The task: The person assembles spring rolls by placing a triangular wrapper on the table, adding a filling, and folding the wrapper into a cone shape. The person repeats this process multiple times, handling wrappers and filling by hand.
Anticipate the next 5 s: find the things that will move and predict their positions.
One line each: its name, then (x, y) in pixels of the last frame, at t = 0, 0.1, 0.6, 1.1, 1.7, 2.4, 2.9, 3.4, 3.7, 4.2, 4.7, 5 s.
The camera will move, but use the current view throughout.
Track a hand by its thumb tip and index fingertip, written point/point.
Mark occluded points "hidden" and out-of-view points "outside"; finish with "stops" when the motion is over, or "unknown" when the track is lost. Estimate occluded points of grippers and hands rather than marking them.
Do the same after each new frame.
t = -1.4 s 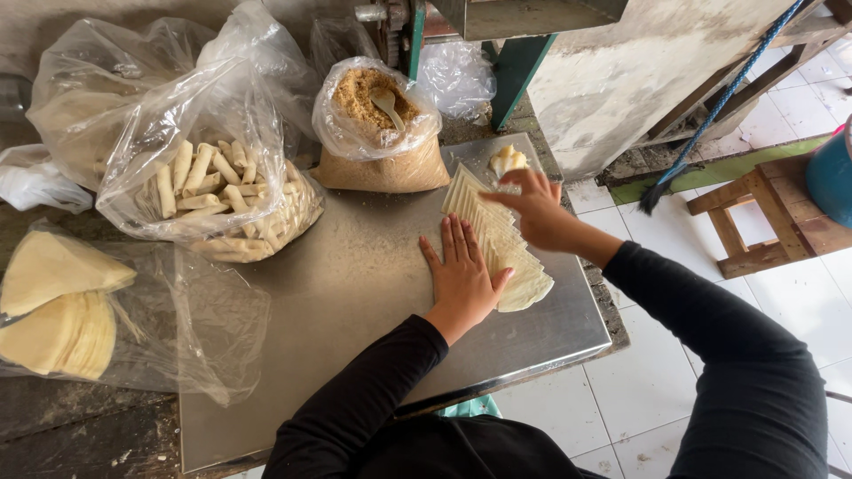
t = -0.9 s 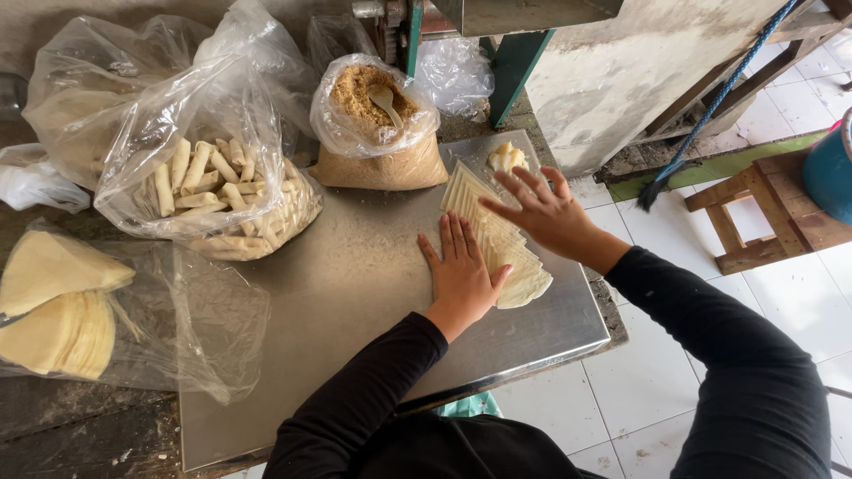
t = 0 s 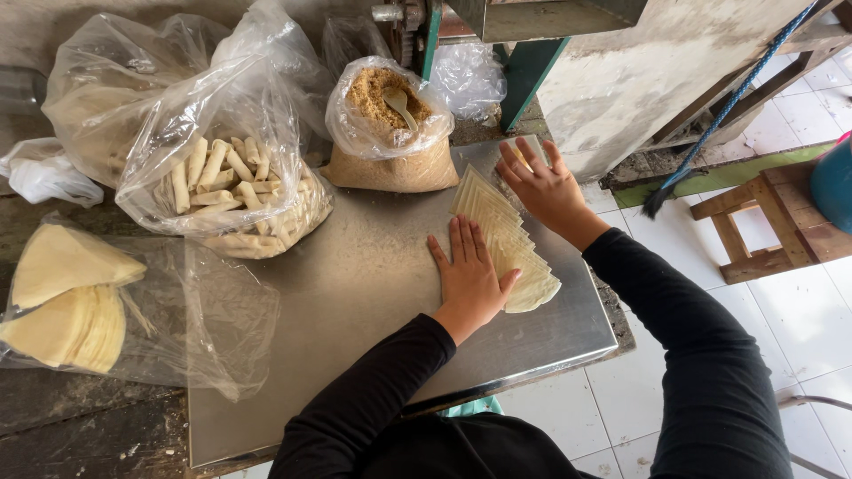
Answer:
thin triangular pastry wrapper: (534, 285) (534, 285) (534, 285) (534, 285) (534, 285) (534, 285) (534, 285) (534, 285) (534, 285) (531, 283) (544, 235) (492, 222)
left hand: (516, 272)/(473, 225) (517, 272)/(473, 226) (517, 266)/(471, 221) (516, 265)/(469, 220) (516, 265)/(469, 221) (516, 265)/(470, 220) (511, 267)/(468, 223) (504, 293)/(476, 237) (503, 290)/(482, 236) (511, 298)/(508, 292) (507, 309)/(508, 295) (498, 345)/(499, 318)
right hand: (521, 181)/(501, 163) (523, 184)/(505, 167) (529, 212)/(483, 195) (519, 206)/(476, 192) (504, 186)/(476, 164) (496, 183)/(468, 162) (551, 212)/(508, 191) (559, 285)/(517, 285) (582, 284)/(551, 267) (529, 310)/(529, 297) (553, 216)/(553, 209) (502, 211)/(503, 203)

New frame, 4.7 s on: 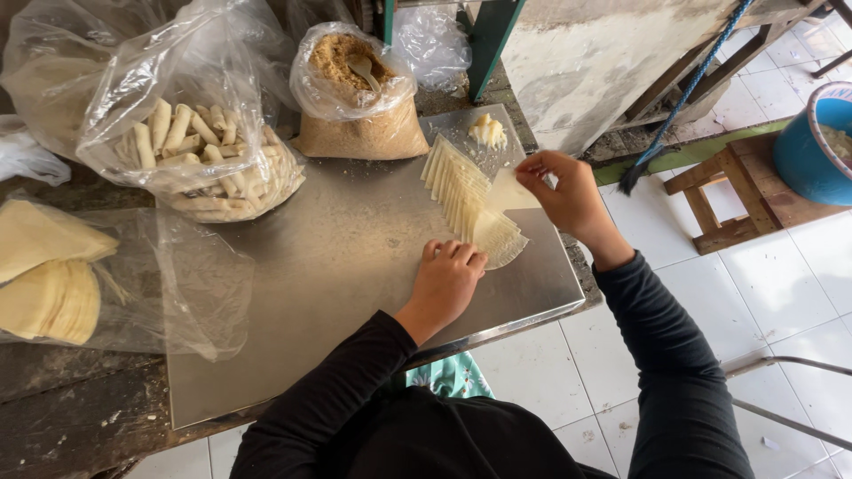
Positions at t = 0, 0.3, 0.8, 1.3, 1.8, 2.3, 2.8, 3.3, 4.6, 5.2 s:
thin triangular pastry wrapper: (510, 192) (458, 178) (353, 231) (363, 231) (366, 228) (373, 234) stops
small beige plastic spoon: (363, 71) (363, 71) (363, 71) (363, 71) (363, 71) (363, 71) (362, 69) (359, 48) hidden (374, 48)
left hand: (480, 272)/(482, 259) (471, 304)/(471, 278) (337, 287)/(334, 264) (341, 271)/(350, 254) (341, 269)/(346, 253) (350, 257)/(335, 248) (354, 251)/(339, 250) (351, 247)/(343, 248) (352, 248)/(347, 247) (358, 248)/(347, 244)
right hand: (520, 177)/(520, 170) (470, 170)/(470, 163) (368, 262)/(368, 247) (405, 243)/(367, 242) (401, 267)/(362, 249) (410, 154)/(409, 151) (371, 80)/(373, 65) (357, 33)/(372, 36) (354, 44)/(350, 35) (397, 21)/(386, 27)

